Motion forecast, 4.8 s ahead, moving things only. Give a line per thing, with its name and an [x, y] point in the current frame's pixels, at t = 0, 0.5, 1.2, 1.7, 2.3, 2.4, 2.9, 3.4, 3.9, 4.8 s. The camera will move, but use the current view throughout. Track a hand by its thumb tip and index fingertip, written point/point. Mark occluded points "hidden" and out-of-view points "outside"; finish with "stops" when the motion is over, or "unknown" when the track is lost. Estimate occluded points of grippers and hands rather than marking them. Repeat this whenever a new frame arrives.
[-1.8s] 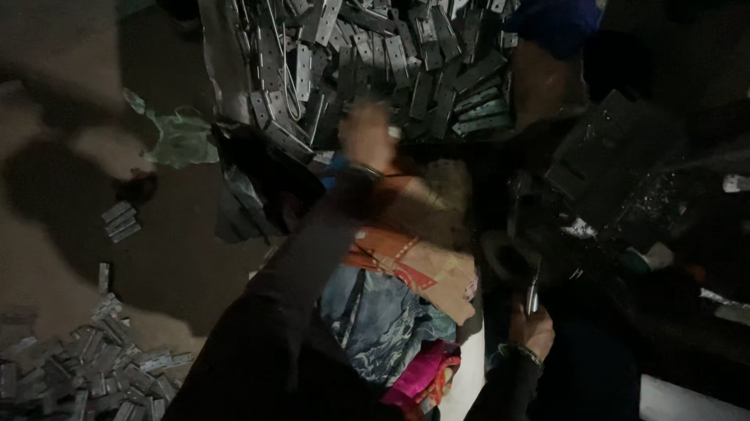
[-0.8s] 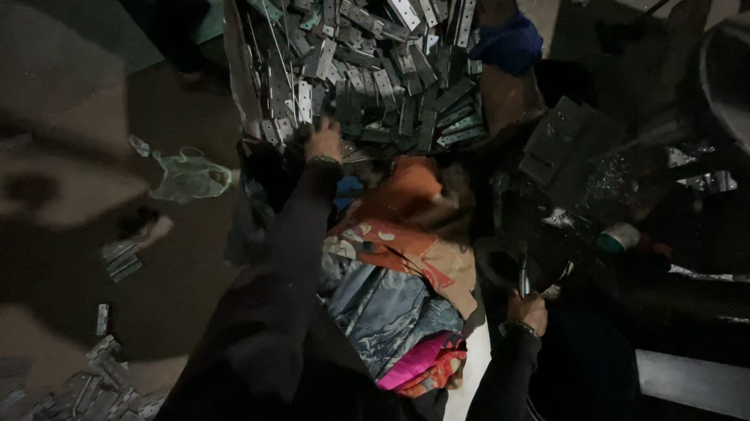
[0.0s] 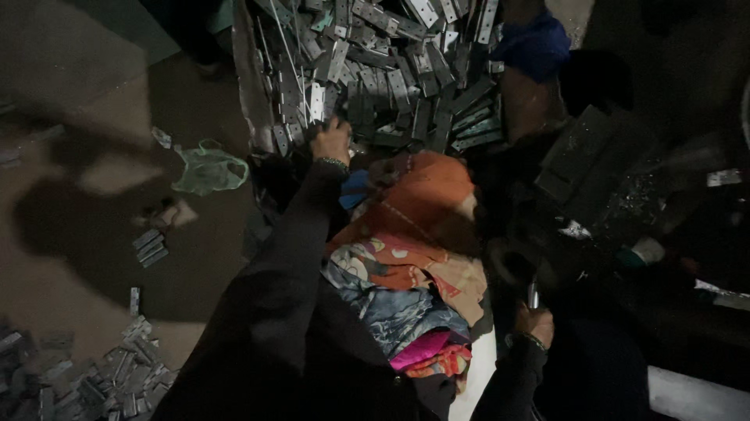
handwheel with shiny metal handle: [533, 292] [527, 303] [513, 305] [515, 306] [532, 305] [534, 307] [540, 308] [534, 311] [530, 309] [540, 305]
small stack of steel hinges: hidden hidden hidden hidden hidden hidden hidden [343, 122] [344, 127] [536, 199]
left hand: [346, 135]/[349, 121] [343, 159]/[334, 125] [331, 143]/[324, 126] [335, 164]/[328, 133] [341, 145]/[330, 127] [341, 143]/[329, 124] [368, 139]/[350, 110] [359, 139]/[343, 107] [354, 125]/[336, 112] [543, 243]/[555, 219]
right hand: [518, 295]/[531, 304] [511, 301]/[523, 315] [497, 305]/[506, 319] [499, 304]/[508, 317] [512, 300]/[527, 321] [516, 300]/[531, 323] [520, 302]/[534, 321] [519, 306]/[529, 325] [517, 300]/[523, 311] [530, 313]/[543, 319]

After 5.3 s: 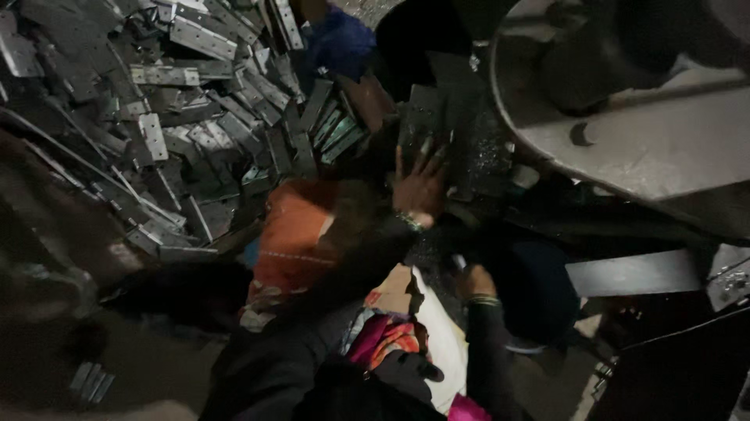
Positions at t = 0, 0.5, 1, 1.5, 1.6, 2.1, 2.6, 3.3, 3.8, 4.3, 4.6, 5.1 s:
small stack of steel hinges: [423, 154] [423, 152] [425, 141] [428, 127] [429, 128] [429, 112] [421, 166] [435, 168] [426, 160] [418, 161] [425, 147] [423, 150]
left hand: [447, 189]/[445, 160] [442, 184]/[447, 160] [453, 176]/[450, 153] [452, 157]/[448, 138] [453, 158]/[451, 135] [457, 149]/[455, 123] [436, 202]/[444, 180] [459, 191]/[455, 160] [456, 183]/[452, 157] [442, 196]/[442, 168] [445, 181]/[447, 158] [448, 187]/[441, 164]
right hand: [449, 269]/[464, 269] [439, 263]/[447, 267] [436, 269]/[449, 271] [436, 267]/[449, 268] [439, 266]/[451, 267] [439, 262]/[451, 261] [450, 258]/[464, 260] [454, 262]/[468, 250] [448, 264]/[463, 264] [453, 269]/[465, 261] [457, 265]/[470, 259] [459, 270]/[472, 265]

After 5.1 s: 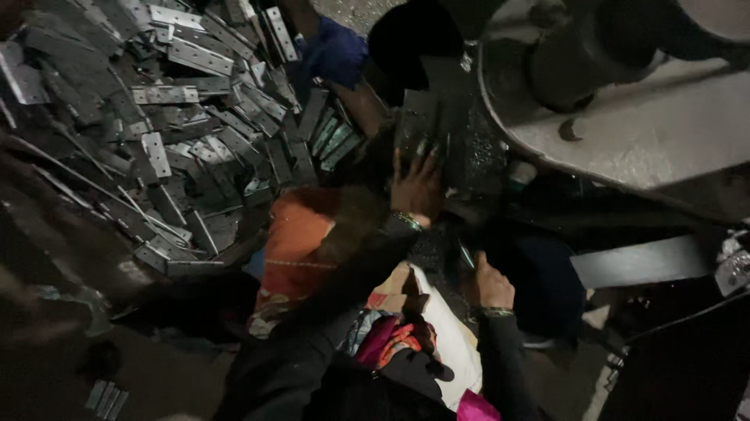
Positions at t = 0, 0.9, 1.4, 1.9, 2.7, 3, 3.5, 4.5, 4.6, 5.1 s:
handwheel with shiny metal handle: [466, 256] [452, 258] [452, 262] [456, 261] [474, 247] stops
small stack of steel hinges: [421, 152] [421, 138] [422, 127] [426, 116] hidden hidden hidden hidden hidden hidden
small stack of steel hinges: hidden hidden hidden hidden hidden hidden hidden [220, 192] [234, 211] [239, 211]
left hand: [447, 188]/[439, 165] [449, 173]/[444, 146] [452, 161]/[448, 135] [451, 148]/[448, 127] [419, 156]/[421, 136] [299, 137]/[285, 117] [301, 152]/[275, 125] [230, 192]/[208, 167] [243, 210]/[225, 185] [246, 213]/[232, 197]
right hand: [463, 269]/[476, 264] [444, 265]/[457, 256] [448, 268]/[462, 257] [452, 267]/[467, 253] [468, 256]/[481, 248] [467, 254]/[483, 246] [469, 256]/[482, 249] [462, 250]/[473, 246] stops

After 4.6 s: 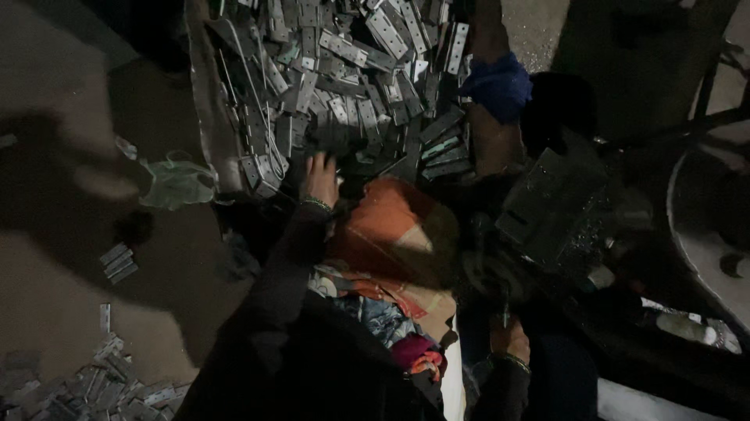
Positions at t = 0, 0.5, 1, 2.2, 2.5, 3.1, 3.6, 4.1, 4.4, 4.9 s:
handwheel with shiny metal handle: [506, 313] [507, 316] [502, 316] [511, 321] [507, 321] [504, 318] [503, 322] [498, 322] [487, 318] [502, 317]
small stack of steel hinges: [329, 171] [332, 174] [379, 153] [503, 235] [523, 210] [520, 217] [524, 204] stops
left hand: [337, 175]/[336, 146] [336, 178]/[333, 159] [377, 161]/[370, 146] [505, 265]/[522, 252] [527, 256]/[537, 225] [526, 261]/[535, 232] [530, 250]/[535, 224] [533, 245]/[538, 223] stops
right hand: [493, 316]/[507, 313] [496, 315]/[508, 317] [492, 312]/[505, 321] [502, 322]/[513, 327] [499, 326]/[512, 325] [500, 332]/[509, 329] [506, 336]/[514, 329] [493, 328]/[505, 324] [493, 321]/[497, 318] [499, 324]/[503, 335]

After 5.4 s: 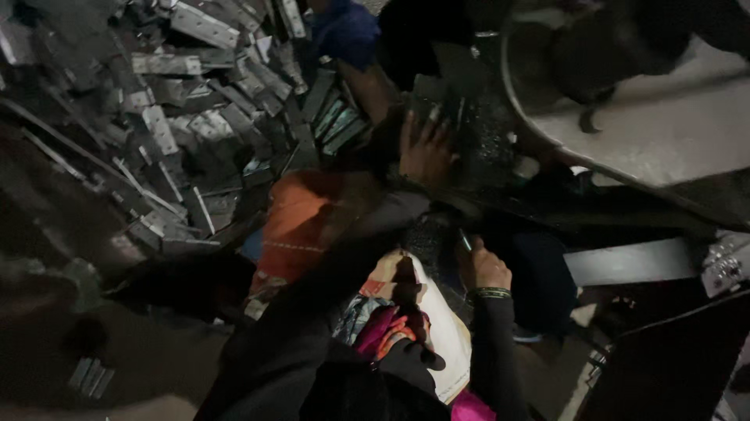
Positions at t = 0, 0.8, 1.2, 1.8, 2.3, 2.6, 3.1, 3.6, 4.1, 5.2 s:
handwheel with shiny metal handle: [465, 241] [449, 253] [462, 240] [464, 245] [466, 245] [450, 254] [459, 250] [463, 244] [460, 251] [454, 251]
small stack of steel hinges: [434, 118] [437, 100] [431, 127] [430, 144] [423, 142] [426, 136] [424, 145] [427, 129] [427, 124] [429, 114]
left hand: [452, 159]/[444, 144] [460, 130]/[453, 116] [448, 161]/[455, 133] [451, 164]/[454, 151] [450, 183]/[446, 156] [447, 166]/[449, 141] [444, 180]/[447, 155] [454, 168]/[449, 137] [448, 165]/[449, 135] [450, 147]/[448, 126]
right hand: [466, 252]/[474, 255] [443, 246]/[455, 245] [455, 248]/[468, 243] [470, 257]/[475, 235] [460, 256]/[476, 248] [446, 260]/[457, 257] [458, 252]/[469, 252] [464, 247]/[478, 255] [450, 257]/[464, 259] [445, 261]/[457, 259]

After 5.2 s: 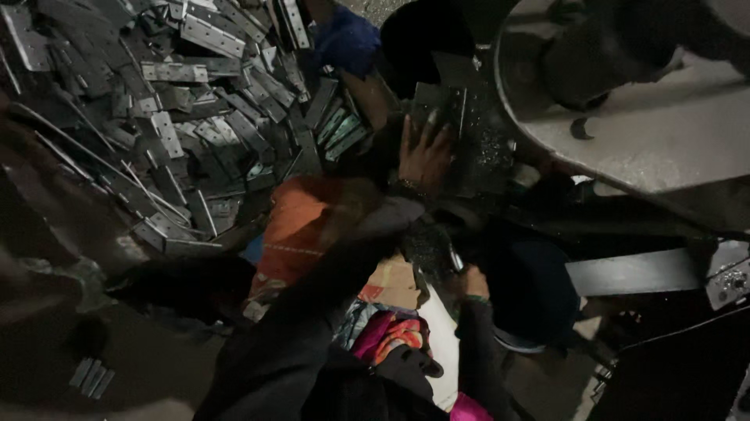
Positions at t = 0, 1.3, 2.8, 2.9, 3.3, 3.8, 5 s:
small stack of steel hinges: hidden hidden [222, 154] [243, 151] [441, 186] [422, 150] [427, 149]
left hand: [452, 155]/[450, 134] [446, 155]/[448, 142] [226, 146]/[215, 152] [252, 144]/[243, 145] [448, 187]/[434, 172] [441, 179]/[448, 158] [441, 190]/[446, 166]
right hand: [447, 269]/[459, 267] [445, 265]/[458, 264] [450, 253]/[469, 258] [452, 255]/[467, 257] [451, 259]/[462, 255] [456, 256]/[470, 252] [456, 265]/[468, 267]

